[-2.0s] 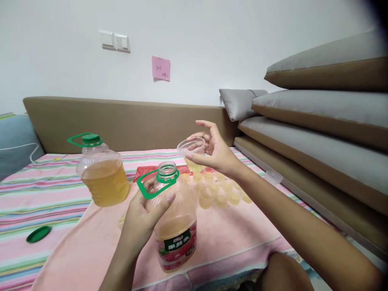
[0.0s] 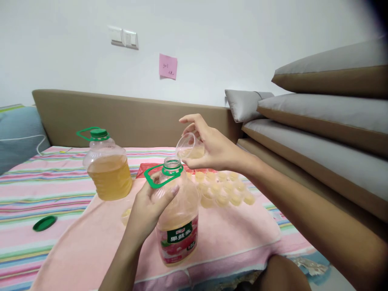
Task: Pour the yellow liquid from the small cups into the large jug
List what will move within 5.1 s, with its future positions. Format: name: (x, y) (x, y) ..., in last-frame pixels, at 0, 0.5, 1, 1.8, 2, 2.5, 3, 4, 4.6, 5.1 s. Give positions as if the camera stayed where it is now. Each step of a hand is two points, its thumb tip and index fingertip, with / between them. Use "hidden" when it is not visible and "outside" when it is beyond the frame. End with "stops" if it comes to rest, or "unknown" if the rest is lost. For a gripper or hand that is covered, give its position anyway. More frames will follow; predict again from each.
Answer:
small clear plastic cup: (191, 150) (190, 149) (190, 149) (190, 148) (189, 148) (189, 147) (188, 147) (185, 145) (178, 146) (174, 147)
right hand: (187, 162)/(181, 125) (187, 162)/(178, 125) (186, 163)/(176, 126) (186, 165)/(176, 127) (186, 166)/(175, 127) (187, 167)/(174, 128) (190, 165)/(172, 129) (190, 163)/(166, 130) (183, 160)/(154, 130) (183, 157)/(146, 135)

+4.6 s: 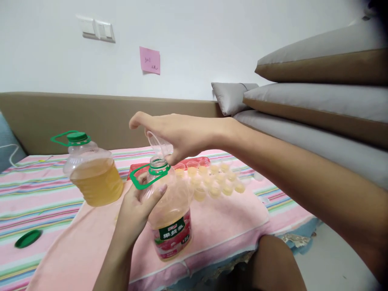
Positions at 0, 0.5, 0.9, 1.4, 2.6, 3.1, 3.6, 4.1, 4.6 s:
small clear plastic cup: (161, 145) (157, 146) (154, 147) (152, 148) (151, 144) (145, 147) (145, 144) (146, 148) (147, 148)
right hand: (168, 158)/(133, 130) (167, 155)/(125, 137) (166, 155)/(124, 139) (165, 155)/(116, 137) (164, 155)/(121, 136) (163, 158)/(116, 145) (163, 155)/(116, 140) (163, 158)/(117, 146) (164, 158)/(117, 147)

